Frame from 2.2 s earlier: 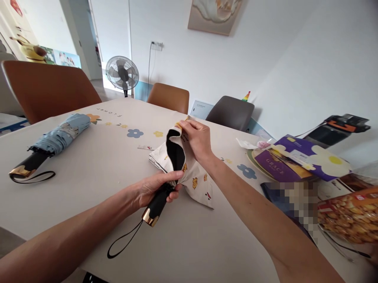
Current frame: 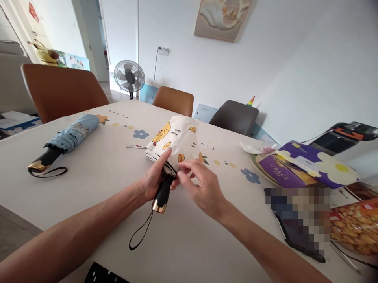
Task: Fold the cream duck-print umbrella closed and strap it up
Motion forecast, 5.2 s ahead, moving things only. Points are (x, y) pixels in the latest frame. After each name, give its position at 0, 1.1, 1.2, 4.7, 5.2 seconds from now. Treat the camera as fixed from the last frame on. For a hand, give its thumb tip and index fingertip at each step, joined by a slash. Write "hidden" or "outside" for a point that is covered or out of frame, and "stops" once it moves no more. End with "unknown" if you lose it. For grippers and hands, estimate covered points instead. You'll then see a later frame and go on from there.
cream duck-print umbrella: (171, 153) (188, 156) (189, 156) (195, 164) (199, 162)
left hand: (171, 149)/(182, 165) (195, 193)/(198, 186) (197, 195)/(201, 187) unknown
right hand: (183, 171)/(180, 171) (180, 177)/(173, 175) (180, 179)/(174, 173) (185, 186)/(193, 190) (192, 180)/(199, 189)

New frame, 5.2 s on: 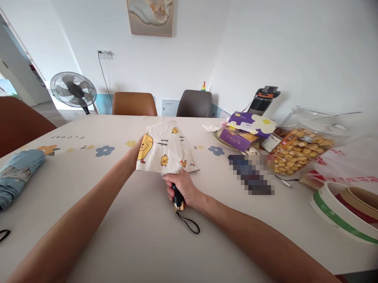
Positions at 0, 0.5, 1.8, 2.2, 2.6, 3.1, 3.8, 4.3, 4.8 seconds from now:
cream duck-print umbrella: (167, 157) (171, 155) (182, 149) (178, 152) (165, 158) (163, 155) (177, 154) (175, 156) (176, 158)
left hand: (149, 133)/(159, 143) (155, 141)/(152, 145) (162, 142)/(162, 139) (178, 146)/(175, 140) (154, 131)/(159, 133) (151, 132)/(154, 130) (154, 143)/(149, 142) (160, 124)/(171, 132) (190, 141)/(197, 141)
right hand: (163, 177)/(172, 181) (164, 173)/(172, 176) (182, 155)/(185, 164) (170, 167)/(176, 172) (161, 188)/(171, 190) (159, 187)/(158, 185) (165, 167)/(169, 169) (163, 166)/(167, 173) (166, 160)/(168, 166)

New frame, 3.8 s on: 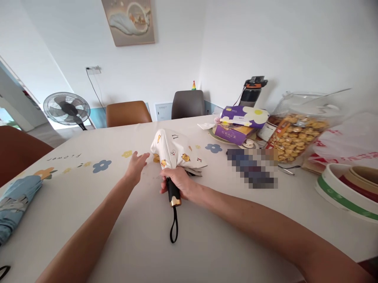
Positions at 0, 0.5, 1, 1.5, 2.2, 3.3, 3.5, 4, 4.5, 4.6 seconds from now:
cream duck-print umbrella: (171, 160) (171, 161) (173, 163) (175, 160) (169, 158) (153, 164) (153, 165) (153, 166) (159, 163) (159, 164)
left hand: (148, 151)/(144, 150) (152, 131)/(164, 138) (184, 143)/(192, 142) (194, 138)/(198, 142) (130, 164)/(131, 161) (120, 150)/(118, 151) (120, 152)/(116, 153) (122, 158)/(119, 161) (124, 153)/(121, 149) (143, 163)/(141, 164)
right hand: (161, 175)/(166, 176) (159, 174)/(165, 180) (162, 167)/(166, 173) (164, 170)/(167, 174) (174, 155)/(171, 172) (159, 185)/(169, 189) (159, 186)/(169, 189) (159, 185)/(168, 189) (159, 181)/(168, 185) (159, 181)/(167, 185)

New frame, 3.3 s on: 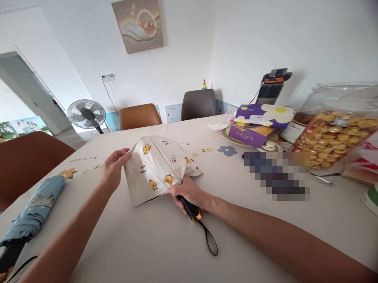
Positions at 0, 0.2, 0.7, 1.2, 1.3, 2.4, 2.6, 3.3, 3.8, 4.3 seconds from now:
cream duck-print umbrella: (162, 169) (162, 169) (162, 171) (169, 167) (168, 168) (174, 166) (174, 166) (177, 164) (173, 169) (173, 165)
left hand: (130, 154)/(129, 155) (130, 156)/(127, 157) (132, 162)/(130, 165) (134, 157)/(132, 153) (152, 168)/(151, 169) (158, 178)/(158, 177) (164, 184)/(163, 183) (163, 183)/(162, 187) (169, 157)/(171, 160) (164, 150)/(172, 150)
right hand: (169, 191)/(179, 196) (169, 192)/(178, 196) (169, 191)/(178, 195) (169, 187)/(178, 191) (169, 187)/(177, 191) (173, 173)/(178, 181) (176, 169)/(177, 181) (174, 170)/(180, 182) (167, 192)/(175, 193) (163, 190)/(170, 193)

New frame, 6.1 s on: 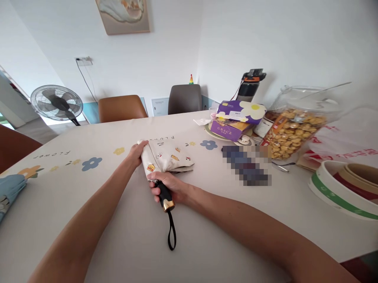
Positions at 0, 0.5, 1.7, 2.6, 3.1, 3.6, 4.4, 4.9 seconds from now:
cream duck-print umbrella: (158, 164) (158, 165) (153, 158) (155, 165) (153, 162) (153, 163) (146, 170) (148, 167)
left hand: (149, 141)/(148, 143) (163, 139)/(160, 140) (147, 120)/(144, 121) (150, 149)/(149, 149) (152, 124)/(153, 125) (100, 158)/(105, 159) (115, 159)/(114, 158) (113, 150)/(112, 154)
right hand: (147, 178)/(152, 182) (147, 178)/(153, 180) (145, 179)/(151, 181) (143, 180)/(150, 183) (144, 178)/(150, 180) (154, 159)/(156, 178) (143, 182)/(151, 185) (144, 181)/(152, 186)

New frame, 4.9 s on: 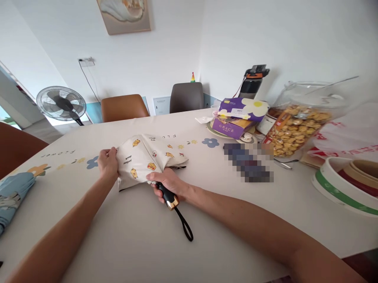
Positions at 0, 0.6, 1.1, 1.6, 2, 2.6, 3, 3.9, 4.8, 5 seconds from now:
cream duck-print umbrella: (151, 164) (153, 161) (157, 159) (152, 157) (154, 160) (159, 163) (159, 165) (158, 162) stops
left hand: (116, 148)/(115, 152) (118, 144)/(116, 141) (156, 145)/(158, 148) (147, 147)/(151, 146) (147, 146)/(152, 146) (118, 144)/(123, 146) (170, 148)/(173, 145) (178, 137)/(181, 135) (136, 165)/(141, 157) (136, 161)/(140, 158)

